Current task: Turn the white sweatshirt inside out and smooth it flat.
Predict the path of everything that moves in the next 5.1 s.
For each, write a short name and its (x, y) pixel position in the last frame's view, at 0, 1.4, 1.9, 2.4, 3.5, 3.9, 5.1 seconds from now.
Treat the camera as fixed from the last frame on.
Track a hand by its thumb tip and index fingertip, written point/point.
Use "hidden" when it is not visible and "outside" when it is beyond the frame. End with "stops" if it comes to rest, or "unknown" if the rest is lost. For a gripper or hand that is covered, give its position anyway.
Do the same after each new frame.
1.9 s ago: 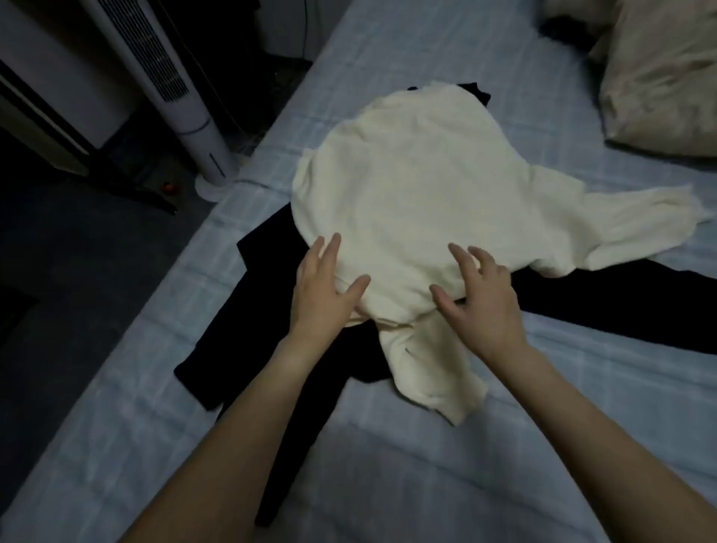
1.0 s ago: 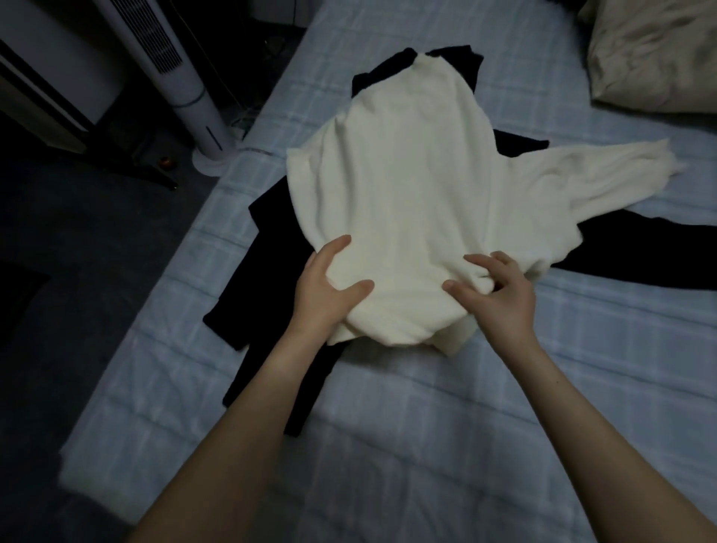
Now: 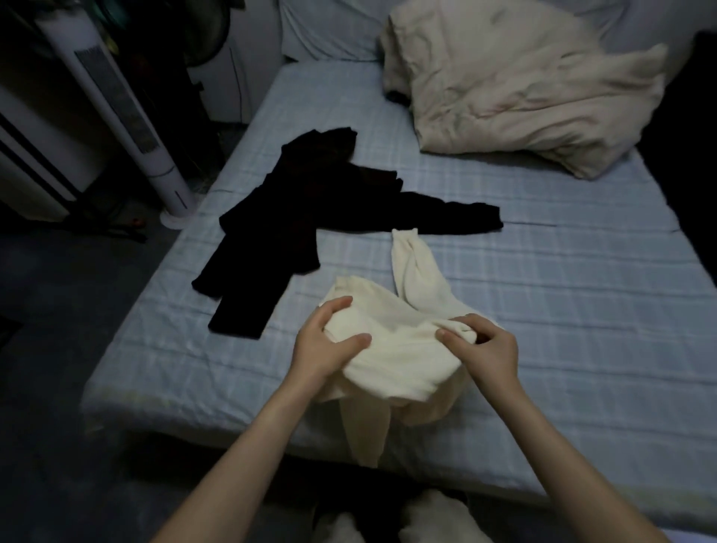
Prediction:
white hooded sweatshirt: (398, 347) (544, 326) (530, 325) (528, 291) (543, 302) (513, 298) (499, 301)
left hand: (368, 338)/(353, 303) (510, 286)/(505, 270) (497, 285)/(494, 282) (521, 242)/(515, 225) (476, 325)/(471, 300) (440, 310)/(447, 287) (489, 326)/(479, 312)
right hand: (437, 335)/(445, 328) (555, 300)/(558, 279) (531, 296)/(528, 285) (536, 243)/(540, 228) (494, 358)/(485, 338) (452, 339)/(451, 326) (528, 326)/(532, 308)

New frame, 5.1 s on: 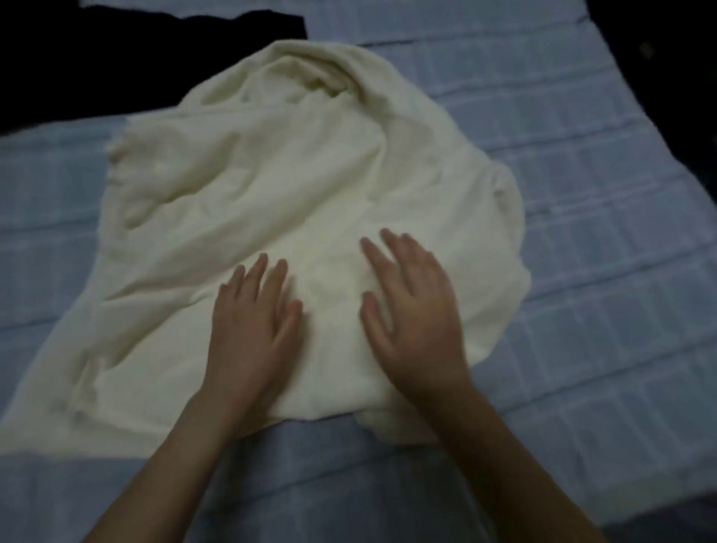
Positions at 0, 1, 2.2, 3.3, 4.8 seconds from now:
white hooded sweatshirt: (303, 241) (313, 244) (307, 245) (415, 254) (357, 305)
left hand: (296, 303)/(283, 267) (403, 234)/(402, 190) (409, 278)/(402, 202) (572, 292)/(566, 261) (384, 466)/(361, 422)
right hand: (370, 291)/(373, 240) (462, 260)/(479, 218) (487, 253)/(515, 193) (600, 277)/(583, 251) (430, 456)/(449, 405)

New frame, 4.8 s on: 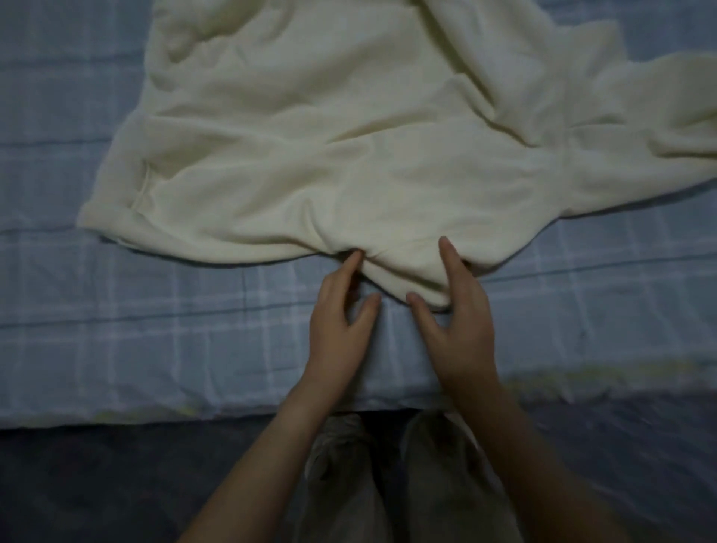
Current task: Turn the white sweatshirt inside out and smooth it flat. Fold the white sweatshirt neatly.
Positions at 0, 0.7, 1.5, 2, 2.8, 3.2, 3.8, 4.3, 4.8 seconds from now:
white hooded sweatshirt: (364, 123) (380, 143) (391, 155) (403, 159) (398, 221) (376, 210) (381, 232) (380, 252) (390, 269)
left hand: (374, 295)/(358, 251) (478, 335)/(449, 281) (466, 333)/(442, 281) (421, 335)/(417, 298) (508, 495)/(471, 407) (437, 400)/(390, 340) (396, 452)/(394, 406) (381, 447)/(366, 395) (381, 491)/(384, 447)
right hand: (419, 290)/(445, 242) (508, 315)/(519, 259) (510, 320)/(514, 276) (498, 307)/(488, 273) (452, 400)/(480, 317) (483, 378)/(503, 297) (483, 470)/(503, 363) (539, 415)/(542, 352) (521, 463)/(563, 384)

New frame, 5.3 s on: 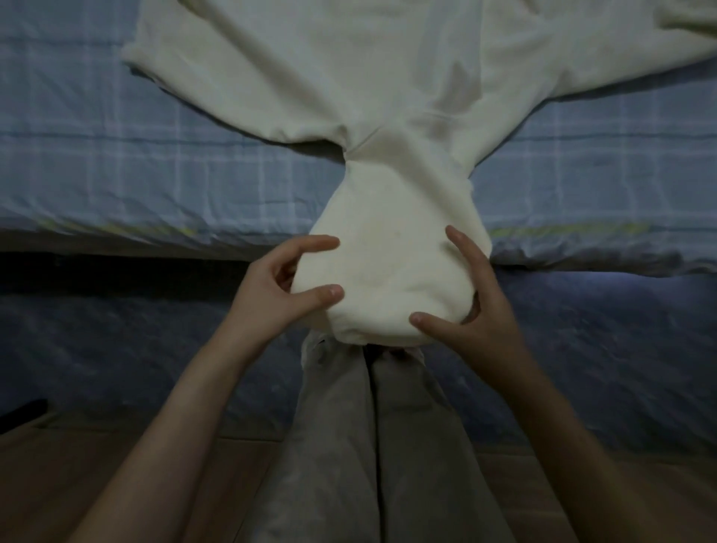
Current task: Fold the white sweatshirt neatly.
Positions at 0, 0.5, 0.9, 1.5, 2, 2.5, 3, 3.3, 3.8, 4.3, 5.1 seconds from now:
white hooded sweatshirt: (370, 50) outside outside outside outside outside outside outside (276, 2) outside (258, 1)
left hand: (340, 295)/(337, 248) (353, 33)/outside (347, 147)/(332, 77) outside (342, 119)/(342, 118) (363, 148)/(341, 146) (321, 120)/(307, 105) (214, 83)/(189, 42) (161, 43)/(157, 24) (106, 91)/(111, 54) (125, 63)/(118, 12)
right hand: (412, 318)/(443, 238) (474, 28)/outside (410, 146)/(452, 75) outside (436, 150)/(466, 86) (467, 158)/(501, 104) (456, 105)/(479, 59) (275, 52)/(265, 6) (192, 94)/(195, 44) (147, 117)/(146, 98) (202, 37)/outside

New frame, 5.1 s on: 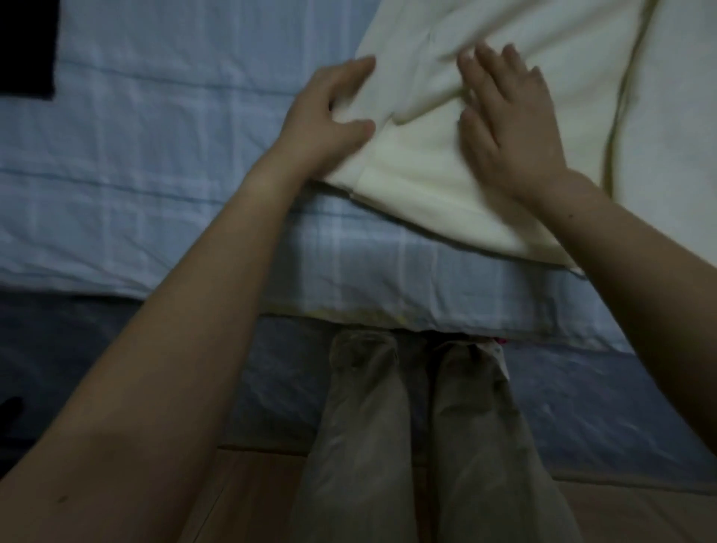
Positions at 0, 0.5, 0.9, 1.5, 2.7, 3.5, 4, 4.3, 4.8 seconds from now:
white hooded sweatshirt: (588, 84) (602, 57) (606, 42) (599, 42) (649, 34) outside outside outside (700, 40)
left hand: (364, 129)/(360, 64) (388, 83)/(387, 19) (393, 65)/outside (377, 20)/outside outside outside outside outside outside
right hand: (471, 107)/(473, 54) (460, 117)/(469, 56) (459, 108)/(466, 47) (459, 76)/(469, 16) outside outside outside outside outside

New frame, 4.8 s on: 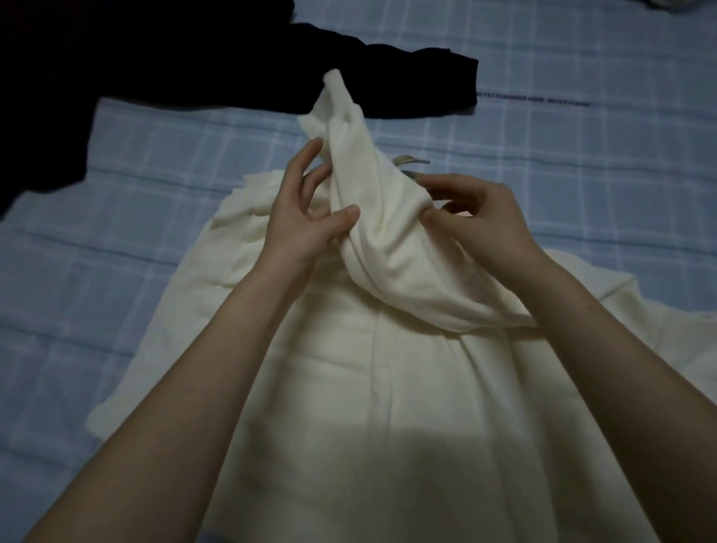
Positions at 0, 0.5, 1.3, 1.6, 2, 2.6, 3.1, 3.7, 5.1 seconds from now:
white hooded sweatshirt: (403, 369) (391, 388) (400, 381) (403, 384) (429, 368) (432, 344) (408, 353) (377, 359) (412, 359)
left hand: (357, 212)/(319, 147) (225, 318)/(237, 266) (405, 304)/(408, 261) (410, 285)/(407, 221) (477, 199)/(480, 162) (453, 295)/(451, 254) (362, 376)/(361, 329) (268, 311)/(283, 271) (419, 340)/(424, 303)
right hand: (426, 211)/(418, 179) (392, 405)/(370, 377) (484, 352)/(528, 314) (513, 373)/(558, 325) (583, 274)/(611, 234) (485, 285)/(498, 247) (394, 357)/(404, 313) (312, 351)/(329, 305) (499, 334)/(518, 298)

